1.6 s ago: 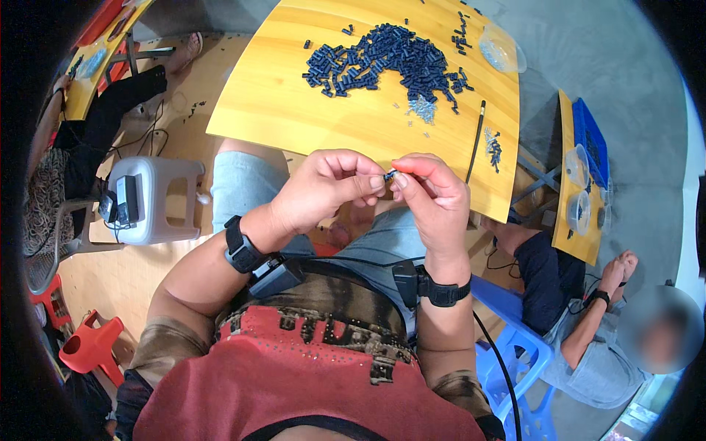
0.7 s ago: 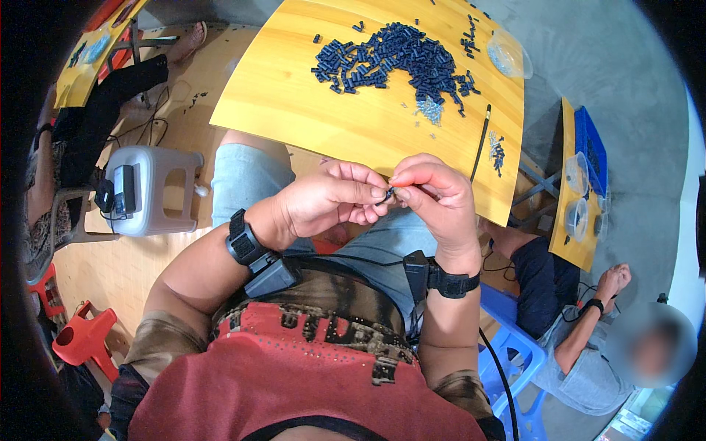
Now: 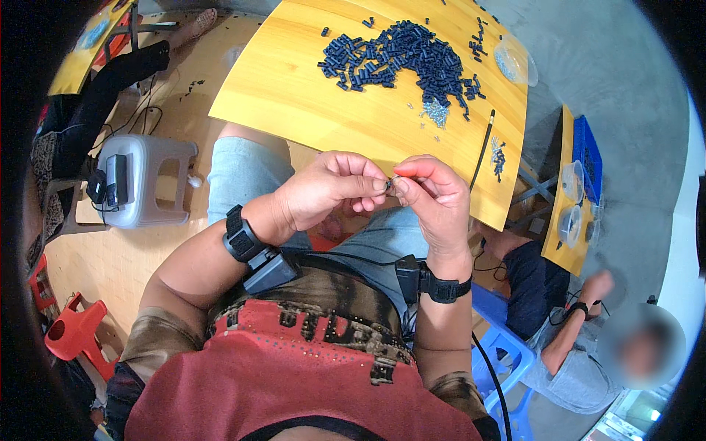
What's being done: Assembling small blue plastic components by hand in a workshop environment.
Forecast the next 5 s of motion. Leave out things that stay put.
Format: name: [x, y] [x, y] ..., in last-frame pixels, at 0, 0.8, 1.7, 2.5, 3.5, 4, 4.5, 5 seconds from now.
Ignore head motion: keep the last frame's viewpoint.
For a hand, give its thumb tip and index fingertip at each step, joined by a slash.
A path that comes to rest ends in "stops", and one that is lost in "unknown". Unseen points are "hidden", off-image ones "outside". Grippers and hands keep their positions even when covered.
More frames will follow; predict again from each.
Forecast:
small dark blue plastic component: [389, 184] [379, 176] [380, 165] [380, 169] [374, 185] [377, 177] stops
left hand: [379, 186]/[384, 188] [371, 181]/[373, 182] [368, 167]/[372, 176] [372, 172]/[377, 180] [367, 186]/[373, 193] [370, 176]/[377, 185] [371, 178]/[379, 187] [369, 176]/[376, 181]
right hand: [396, 187]/[399, 174] [381, 180]/[384, 174] [373, 185]/[380, 158] [370, 190]/[380, 159] [373, 198]/[386, 189] [378, 190]/[388, 189] [378, 192]/[386, 190] [377, 190]/[386, 184]

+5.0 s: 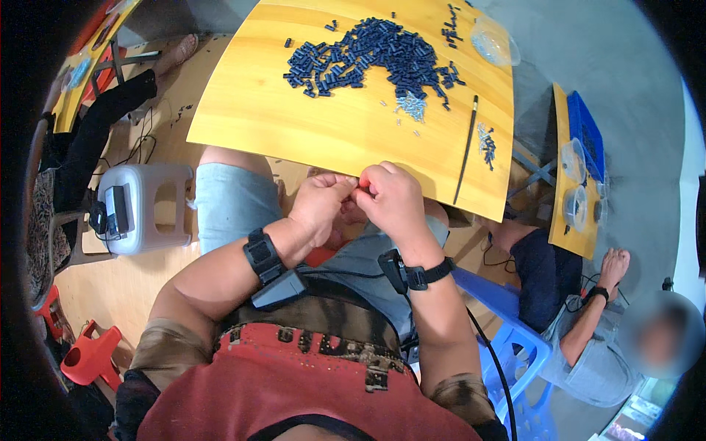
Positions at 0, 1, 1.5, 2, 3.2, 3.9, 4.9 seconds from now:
small dark blue plastic component: hidden hidden hidden hidden [363, 93] [347, 132] [365, 156]
left hand: [351, 181]/[358, 185] [369, 218]/[374, 226] [363, 215]/[369, 223] [328, 175]/[339, 182] [316, 140]/[329, 146] [332, 135]/[338, 138] [355, 158]/[359, 163]
right hand: [360, 195]/[368, 188] [467, 224]/[471, 222] [495, 226]/[511, 224] [411, 120]/[412, 116] [368, 99]/[369, 94] [356, 141]/[357, 130] [367, 173]/[374, 156]

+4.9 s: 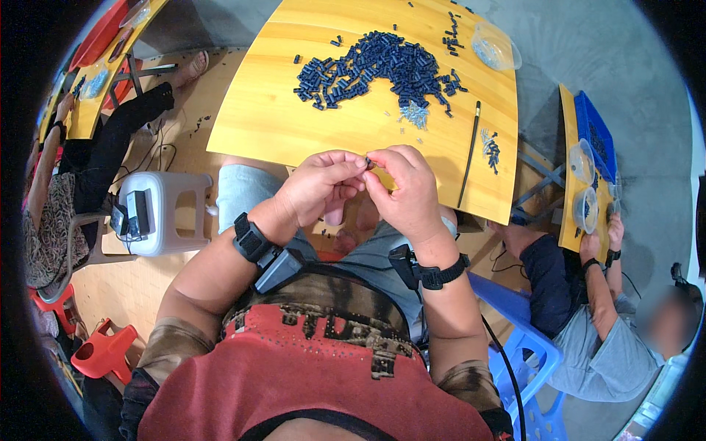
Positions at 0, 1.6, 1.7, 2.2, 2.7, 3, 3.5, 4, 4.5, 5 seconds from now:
small dark blue plastic component: [367, 162] [361, 156] [360, 156] [367, 167] [368, 180] [369, 180] [370, 177] [365, 171] [361, 164] [357, 165]
tiny silver metal spring: hidden [418, 141] [413, 142] [370, 167] hidden hidden hidden hidden hidden hidden
left hand: [359, 165]/[363, 169] [353, 159]/[357, 165] [353, 159]/[357, 163] [360, 172]/[365, 170] [364, 182]/[367, 182] [363, 183]/[365, 183] [364, 180]/[367, 180] [361, 178]/[365, 181] [353, 163]/[360, 167] [348, 165]/[357, 171]
right hand: [369, 177]/[374, 161] [421, 146]/[424, 143] [416, 149]/[418, 146] [378, 172]/[379, 167] [378, 183]/[375, 177] [378, 186]/[372, 178] [379, 181]/[374, 175] [372, 183]/[367, 174] [363, 180]/[367, 160] [357, 177]/[360, 163]

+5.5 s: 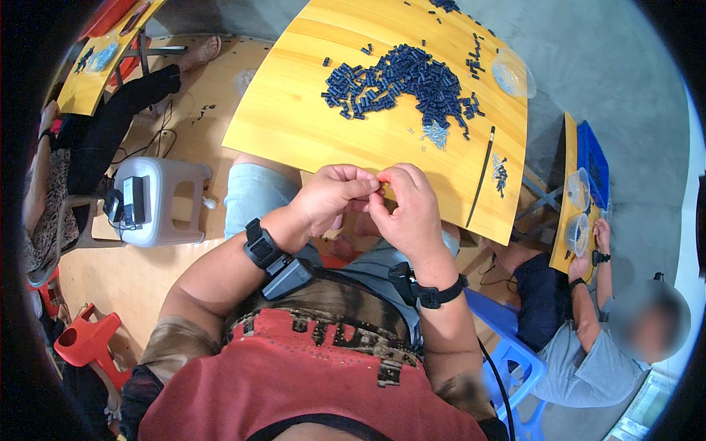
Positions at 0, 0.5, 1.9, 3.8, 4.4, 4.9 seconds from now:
small dark blue plastic component: [381, 184] [373, 157] [386, 154] [395, 180] [404, 192] [406, 195]
tiny dark plastic insert: hidden hidden [458, 149] [398, 182] [412, 189] [411, 195]
left hand: [371, 181]/[376, 186] [366, 157]/[371, 162] [379, 157]/[385, 158] [389, 182]/[391, 181] [395, 195]/[398, 194] [398, 197]/[402, 196]
right hand: [378, 197]/[385, 183] [418, 187]/[426, 175] [459, 157]/[461, 157] [397, 194]/[399, 187] [415, 193]/[418, 194] [416, 200]/[420, 199]

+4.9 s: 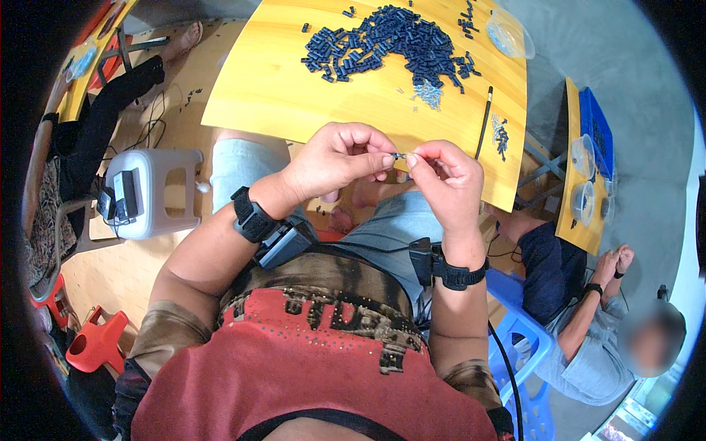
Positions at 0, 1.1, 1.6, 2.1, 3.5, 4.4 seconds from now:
small dark blue plastic component: [396, 157] [391, 158] [385, 150] [385, 144] [371, 166] [375, 169]
left hand: [387, 159]/[392, 158] [385, 165]/[388, 166] [380, 154]/[382, 155] [378, 145]/[383, 155] [366, 169]/[372, 175] [366, 167]/[375, 175]
right hand: [408, 162]/[413, 161] [406, 161]/[411, 160] [396, 156]/[395, 154] [378, 166]/[389, 146] [373, 181]/[385, 170] [375, 181]/[387, 176]

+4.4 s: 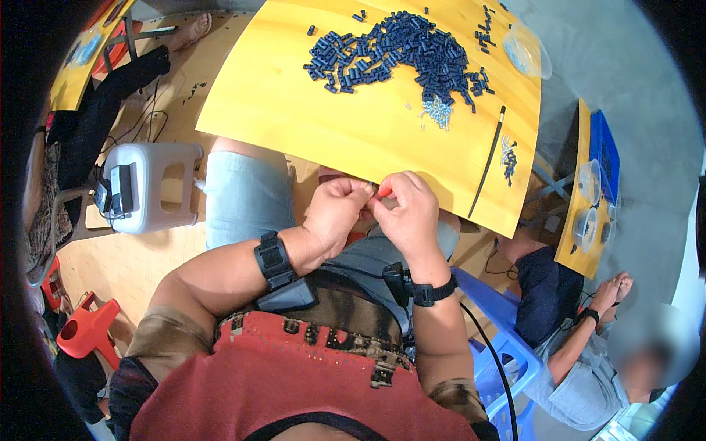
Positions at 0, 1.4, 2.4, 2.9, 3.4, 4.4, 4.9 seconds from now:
left hand: [366, 185]/[375, 194] [376, 212]/[381, 218] [368, 178]/[377, 186] [365, 144]/[375, 153] stops
right hand: [374, 201]/[387, 197] [488, 233]/[493, 229] [431, 156]/[435, 149] [428, 128]/[429, 124] [439, 117]/[442, 113] [466, 124]/[469, 124] [454, 111]/[456, 108]

